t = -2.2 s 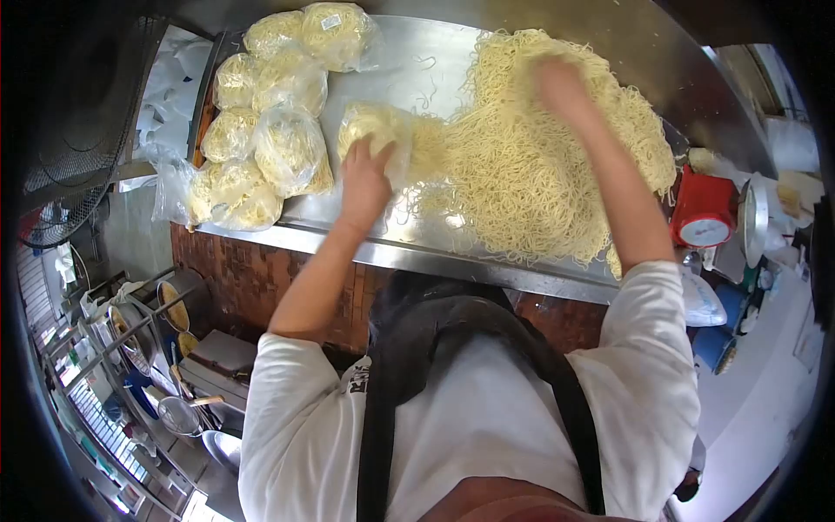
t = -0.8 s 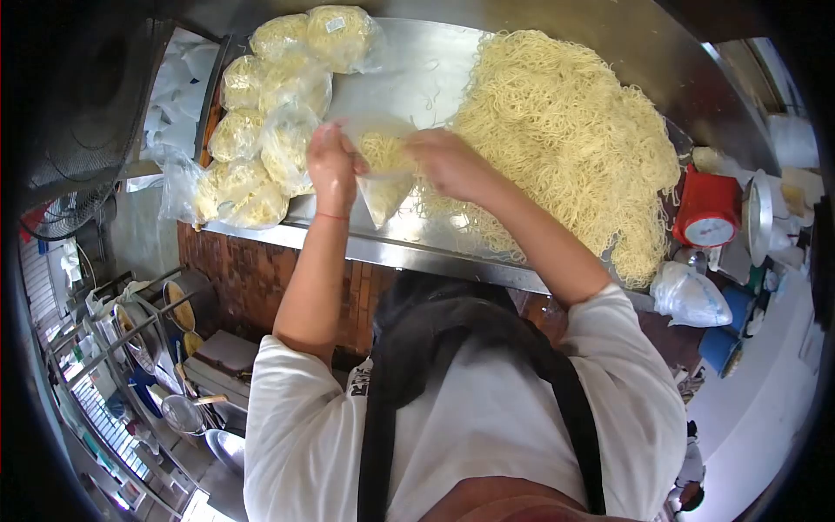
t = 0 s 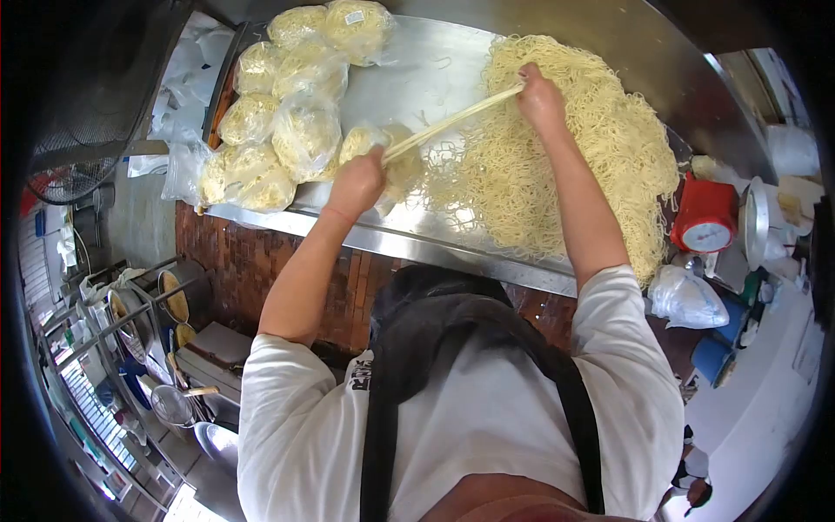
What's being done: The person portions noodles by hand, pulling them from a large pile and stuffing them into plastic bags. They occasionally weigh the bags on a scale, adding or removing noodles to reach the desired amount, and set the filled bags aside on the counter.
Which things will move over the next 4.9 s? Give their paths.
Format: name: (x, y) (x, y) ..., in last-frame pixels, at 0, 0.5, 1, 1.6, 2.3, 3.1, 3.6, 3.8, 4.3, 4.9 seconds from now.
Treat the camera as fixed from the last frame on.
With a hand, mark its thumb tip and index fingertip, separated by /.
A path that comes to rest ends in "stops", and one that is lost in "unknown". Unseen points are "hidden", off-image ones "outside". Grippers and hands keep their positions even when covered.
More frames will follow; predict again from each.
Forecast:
clear plastic noodle bag: (382, 159) (376, 166) (383, 165) (399, 168) (418, 181) (790, 276) (777, 280) (775, 277) (783, 303) (493, 143)
left hand: (380, 168)/(378, 161) (360, 186)/(344, 165) (349, 153)/(361, 152) (356, 159)/(372, 162) (374, 140)/(383, 153) (805, 239)/(800, 234) (804, 257)/(802, 246) (796, 262)/(800, 238) (811, 275)/(809, 265) (468, 1)/(477, 8)
right hand: (522, 92)/(521, 75) (552, 69)/(562, 45) (383, 167)/(370, 155) (403, 191)/(409, 178) (481, 164)/(471, 152) (801, 305)/(805, 297) (716, 337)/(732, 337) (709, 334)/(721, 335) (709, 334)/(707, 334) (749, 374)/(751, 368)

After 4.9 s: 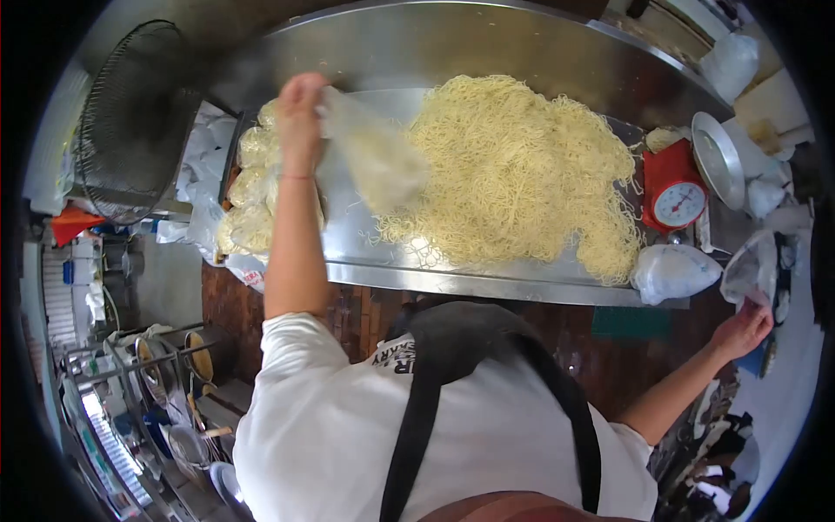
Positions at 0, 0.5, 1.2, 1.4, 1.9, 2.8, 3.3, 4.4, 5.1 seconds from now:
clear plastic noodle bag: (378, 159) (331, 161) (320, 164) stops
clear plastic noodle bag: (751, 270) (518, 233) (353, 225) (349, 245) (349, 158) (382, 118) (386, 146) (402, 189) (358, 188)
left hand: (318, 78)/(327, 79) (310, 126)/(289, 107) (324, 217)/(332, 219) (321, 235)/(323, 230) (319, 140)/(322, 141) (379, 169)/(382, 161) (390, 173)/(389, 169) (405, 174)/(404, 163) (363, 173)/(371, 153)
right hand: (762, 309)/(761, 302) (593, 135)/(562, 135) (428, 146)/(416, 122) (427, 155)/(417, 143) outside (382, 153)/(382, 137) (395, 155)/(388, 142) (443, 164)/(429, 146) (536, 103)/(535, 93)

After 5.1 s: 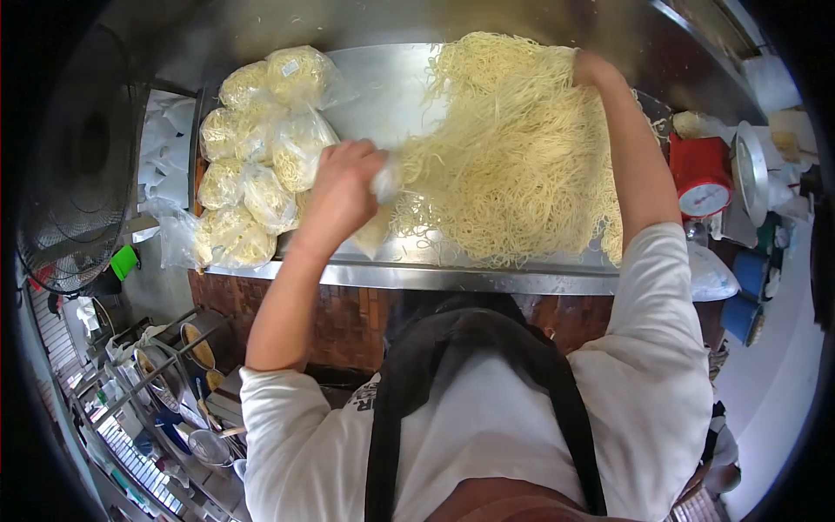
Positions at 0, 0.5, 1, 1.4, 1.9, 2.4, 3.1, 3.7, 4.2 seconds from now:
clear plastic noodle bag: (373, 209) (376, 169) (404, 183) (381, 204) (376, 213) (375, 181) (403, 186) (406, 192) (399, 192)
left hand: (378, 185)/(387, 158) (407, 170)/(403, 168) (400, 161)/(394, 134) (408, 188)/(406, 164) (380, 202)/(379, 170) (362, 203)/(358, 196) (358, 169)/(372, 178) (368, 168)/(380, 169) (385, 210)/(388, 194)
right hand: (571, 73)/(569, 60) (419, 176)/(418, 169) (438, 182)/(425, 160) (464, 174)/(444, 140) (518, 72)/(519, 51) (428, 188)/(420, 157) (442, 209)/(440, 186) (438, 212)/(439, 186) (474, 179)/(473, 162)

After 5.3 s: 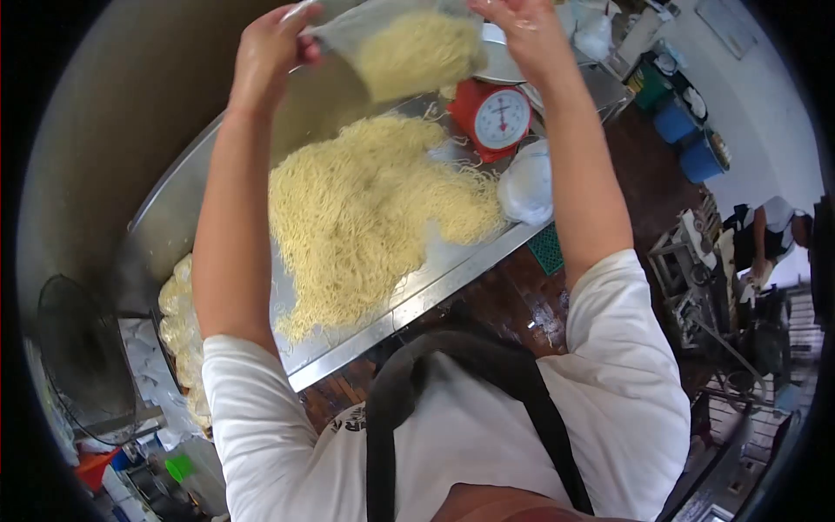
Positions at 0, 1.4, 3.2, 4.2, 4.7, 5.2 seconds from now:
clear plastic noodle bag: (404, 50) (522, 50) (210, 254) stops
large pile of yellow noodles: (363, 211) (363, 211) (359, 216) (343, 213) (349, 208) (351, 199)
left hand: (305, 15)/(318, 17) (473, 17)/(479, 24) (291, 186)/(301, 179) (279, 317)/(274, 316) (310, 261)/(294, 252) (315, 261)/(302, 250)
right hand: outside (563, 144)/(583, 125) (432, 224)/(432, 218) (441, 214)/(436, 210) (416, 193)/(425, 176) (446, 198)/(453, 183)

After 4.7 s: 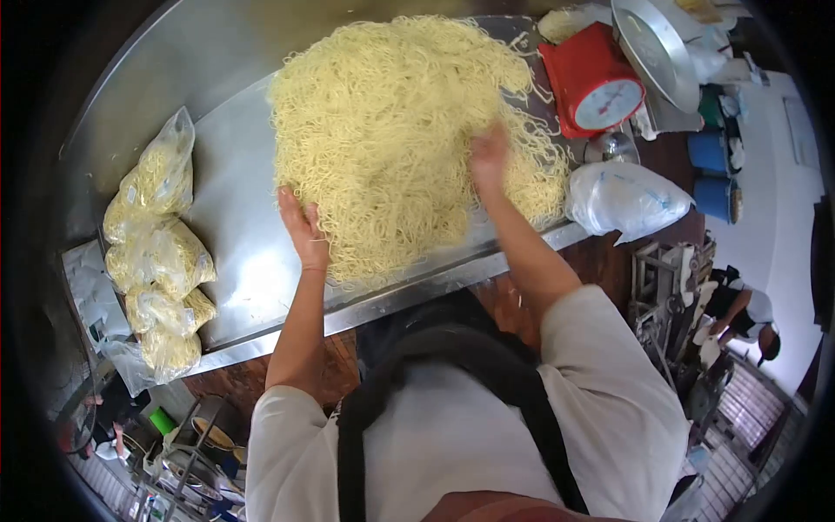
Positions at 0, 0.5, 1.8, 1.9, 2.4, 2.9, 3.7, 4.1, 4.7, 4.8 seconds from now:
large pile of yellow noodles: (391, 146) (395, 132) (359, 139) (354, 145) (356, 145) (346, 162) (348, 173) (352, 163) (354, 164) (361, 163)
left hand: (312, 204)/(288, 186) (317, 202)/(300, 182) (308, 119)/(289, 83) (281, 150)/(265, 115) (322, 87)/(302, 47) (344, 120)/(332, 103) (158, 44)/outside (325, 173)/(325, 151) (262, 68)/(246, 20) (289, 116)/(255, 70)
right hand: (477, 142)/(498, 126) (510, 160)/(527, 148) (402, 103)/(399, 58) (445, 137)/(433, 96) (357, 39)/(350, 26) (334, 73)/(328, 57) (397, 146)/(389, 130) (397, 160)/(376, 120) (431, 61)/(389, 51) (424, 105)/(421, 71)

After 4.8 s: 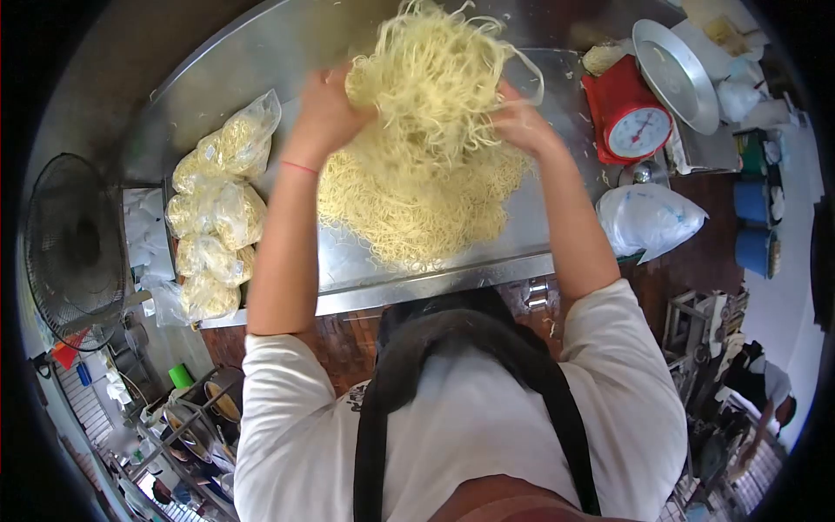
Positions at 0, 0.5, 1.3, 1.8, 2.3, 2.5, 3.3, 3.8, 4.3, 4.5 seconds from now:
clear plastic bag: hidden hidden hidden hidden hidden hidden hidden (750, 264) (405, 230) (311, 247)
left hand: (371, 102)/(348, 65) (413, 67)/(396, 27) (396, 174)/(400, 147) (385, 158)/(356, 118) (398, 99)/(397, 47) (384, 130)/(389, 93) (417, 231)/(418, 191) (421, 231)/(424, 206) (367, 200)/(369, 198) (260, 238)/(260, 228)
right hand: (470, 108)/(472, 84) (450, 112)/(464, 69) (457, 225)/(458, 185) (483, 182)/(492, 146) (532, 177)/(533, 160) (536, 189)/(534, 168) (707, 225)/(718, 222) (784, 310)/(783, 303) (444, 217)/(443, 200) (383, 208)/(379, 189)

